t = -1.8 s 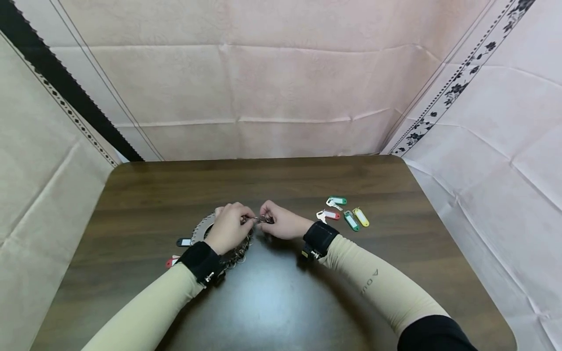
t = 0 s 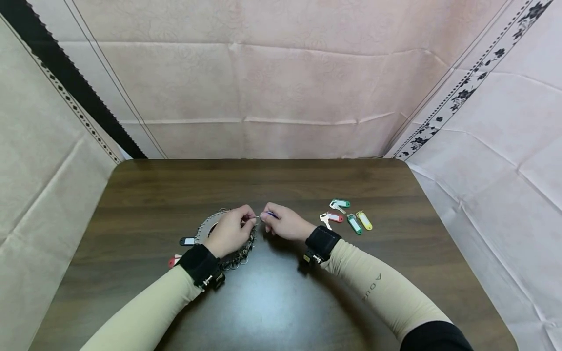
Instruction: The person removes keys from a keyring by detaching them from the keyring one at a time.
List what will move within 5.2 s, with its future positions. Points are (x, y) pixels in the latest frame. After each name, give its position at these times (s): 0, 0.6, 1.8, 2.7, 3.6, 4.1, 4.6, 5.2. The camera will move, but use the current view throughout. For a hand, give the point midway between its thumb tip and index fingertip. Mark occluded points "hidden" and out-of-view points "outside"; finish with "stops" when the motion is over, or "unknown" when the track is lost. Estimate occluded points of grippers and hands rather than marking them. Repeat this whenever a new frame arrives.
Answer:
key with blue tag: (270, 214) (271, 217) (271, 215) (271, 216) (270, 217) (265, 226) stops

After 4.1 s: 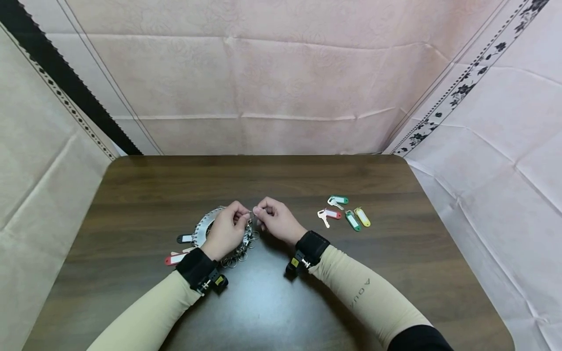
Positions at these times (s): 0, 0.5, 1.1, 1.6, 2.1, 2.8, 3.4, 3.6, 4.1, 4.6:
key with blue tag: (262, 223) (263, 226) (264, 223) (269, 215) stops

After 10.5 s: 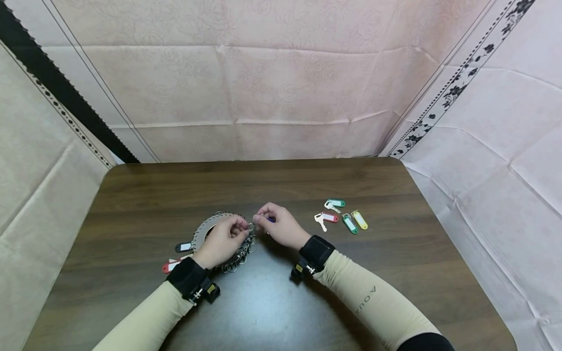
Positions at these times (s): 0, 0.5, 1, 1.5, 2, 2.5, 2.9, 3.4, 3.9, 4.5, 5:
key with blue tag: (270, 219) (268, 225) (263, 224) (265, 219) (264, 230) (265, 229) (265, 234) (264, 239) (265, 236) (280, 226) (291, 227)
right hand: (254, 219) (253, 225) (252, 226) (254, 221) (252, 232) (255, 228) (256, 223) (254, 230) (256, 223) (275, 212) (286, 216)

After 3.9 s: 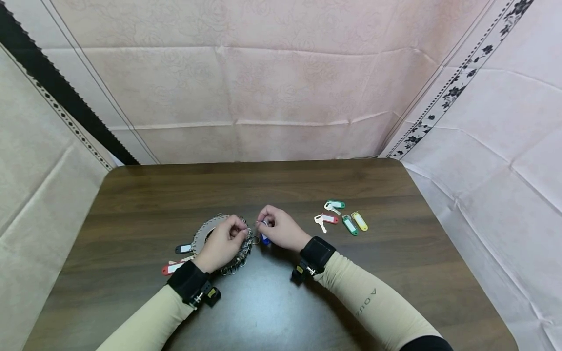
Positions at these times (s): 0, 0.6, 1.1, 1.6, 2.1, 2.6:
key with blue tag: (265, 238) (280, 228) (291, 228) (312, 206) (352, 199) (355, 202)
left hand: (244, 232) (242, 232) (239, 232) (239, 234) (234, 237) (234, 238)
right hand: (255, 224) (275, 214) (286, 217) (308, 194) (349, 189) (352, 194)

